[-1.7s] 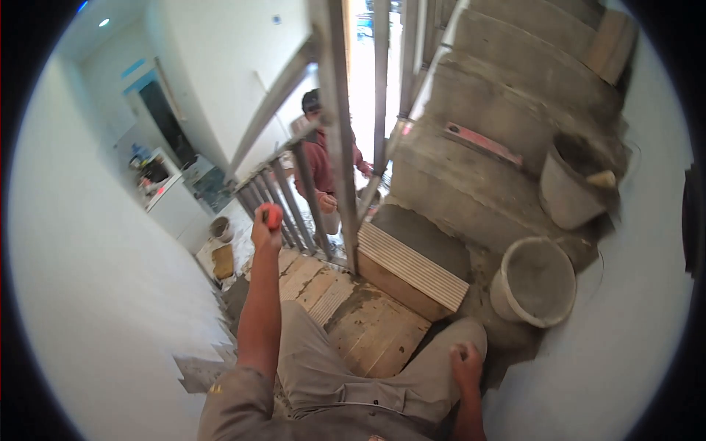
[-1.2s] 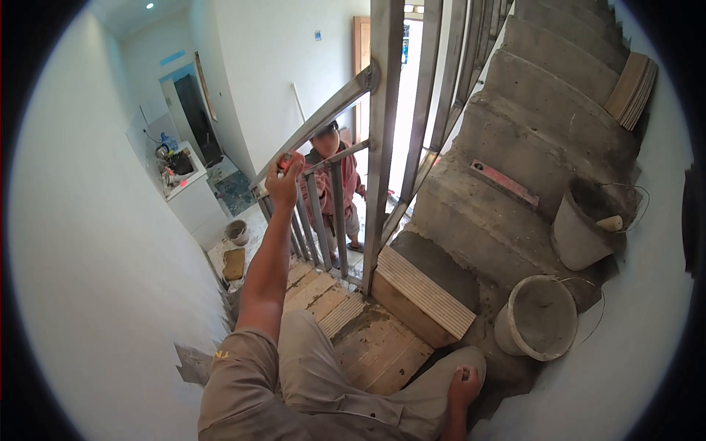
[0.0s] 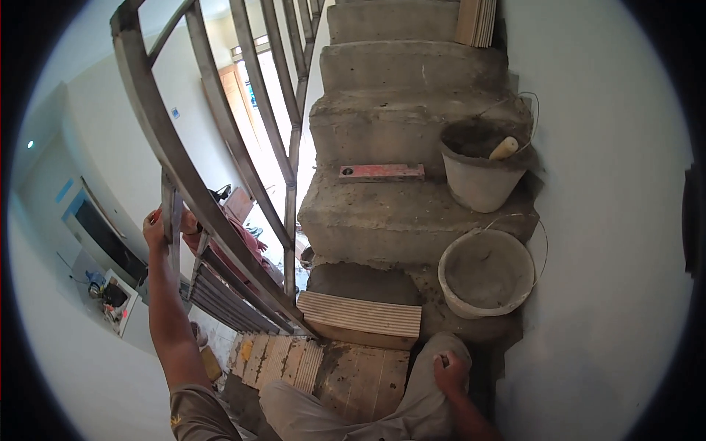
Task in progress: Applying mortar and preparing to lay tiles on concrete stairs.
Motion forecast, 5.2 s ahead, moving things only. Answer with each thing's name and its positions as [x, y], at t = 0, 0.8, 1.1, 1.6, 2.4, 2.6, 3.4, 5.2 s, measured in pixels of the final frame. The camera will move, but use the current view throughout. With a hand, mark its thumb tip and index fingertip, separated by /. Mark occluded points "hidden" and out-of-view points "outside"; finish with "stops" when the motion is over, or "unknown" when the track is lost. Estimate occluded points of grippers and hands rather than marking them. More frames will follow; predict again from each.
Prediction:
red tape measure: [154, 217] [160, 192] [166, 172] [172, 172] hidden hidden [166, 173] hidden
grooved beige tile strip: [360, 314] [360, 314] [358, 314] [358, 313] [465, 288] [472, 265] [374, 194] [381, 198]
left hand: [163, 210]/[157, 210] [150, 191]/[158, 179] [177, 164]/[174, 178] [182, 163]/[178, 176] [171, 161]/[178, 167] [170, 162]/[177, 169] [166, 171]/[178, 173] [176, 163]/[183, 165]
right hand: [437, 359]/[440, 357] [410, 347]/[420, 336] [372, 337]/[380, 304] [372, 336]/[374, 303] [475, 329]/[498, 301] [480, 302]/[502, 276] [396, 216]/[406, 191] [460, 409]/[470, 403]

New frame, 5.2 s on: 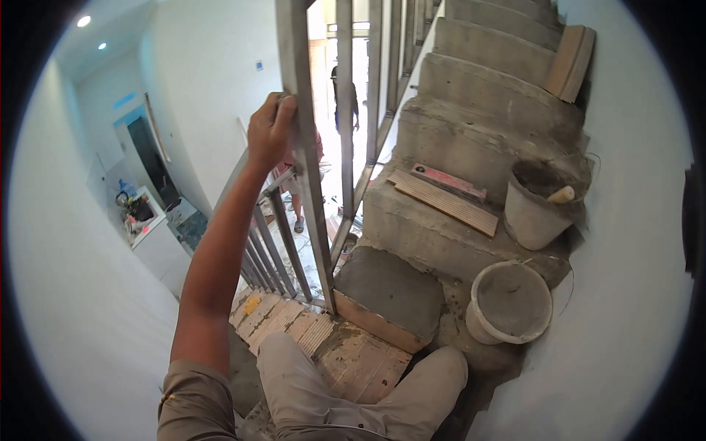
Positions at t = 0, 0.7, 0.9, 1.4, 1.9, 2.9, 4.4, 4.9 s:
left hand: [289, 99]/[290, 105] [287, 102]/[287, 109] [267, 99]/[275, 93] [279, 92]/[281, 83] [300, 237]/[301, 233] [335, 272]/[322, 261] [253, 285]/[261, 285] [190, 315]/[182, 325]

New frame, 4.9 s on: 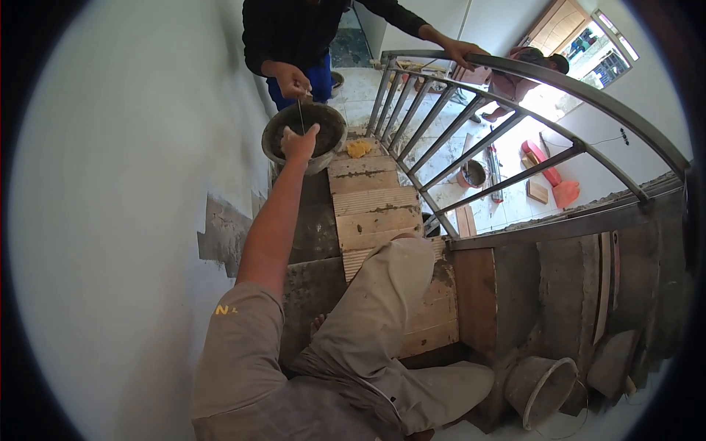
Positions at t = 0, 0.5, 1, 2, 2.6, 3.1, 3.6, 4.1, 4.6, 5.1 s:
bucket of dark mortar: [306, 137] [310, 196] [298, 300] [289, 295] stops
wooden-handled steel trowel: hidden hidden hidden [307, 315] [285, 323] [352, 342] [519, 330] [543, 312] [529, 292] [529, 280]
left hand: [309, 125]/[289, 128] [268, 129]/[262, 155] [251, 282]/[256, 305] [241, 286]/[225, 271] [229, 284]/[219, 271] [223, 278]/[216, 268] [220, 271]/[211, 264] [247, 296]/[216, 286] [627, 225]/[633, 169] [631, 205]/[622, 169]

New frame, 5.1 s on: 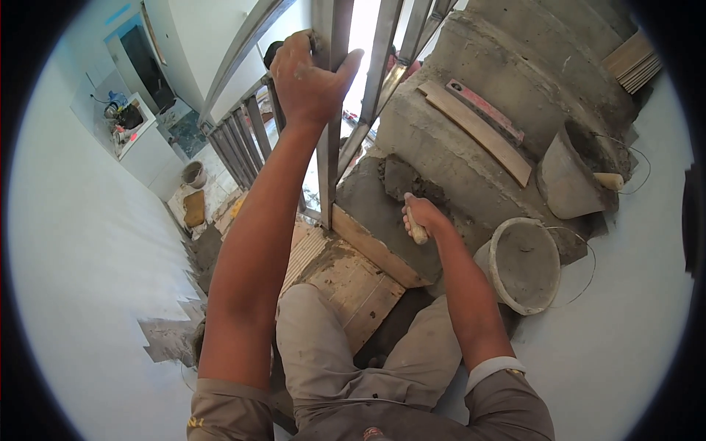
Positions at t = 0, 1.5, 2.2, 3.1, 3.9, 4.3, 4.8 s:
wooden-handled steel trowel: [406, 195] [414, 216] [385, 196] [329, 287] [260, 370] [252, 375] [288, 343]
left hand: [361, 53]/[315, 46] [353, 54]/[310, 41] [352, 56]/[311, 45] [266, 222]/[253, 188] [210, 326]/[206, 333] [203, 328]/[201, 336] [194, 326]/[194, 335]
right hand: [405, 194]/[402, 212] [417, 218]/[415, 236] [386, 199]/[391, 216] [338, 315]/[346, 315] [265, 379]/[272, 376] [264, 388]/[267, 383] [309, 368]/[307, 356]

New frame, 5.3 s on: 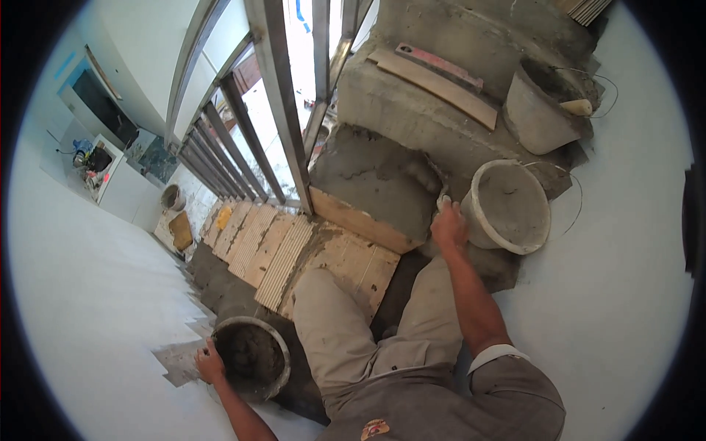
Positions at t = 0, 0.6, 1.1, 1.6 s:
wooden-handled steel trowel: [441, 192] [428, 188] [391, 173] [420, 184]
left hand: [208, 339]/[207, 351] [241, 175]/[207, 152] [304, 72]/[235, 60] [302, 73]/[238, 60]
right hand: [437, 213]/[444, 199] [429, 182]/[421, 196] [395, 182]/[403, 185] [419, 182]/[419, 198]

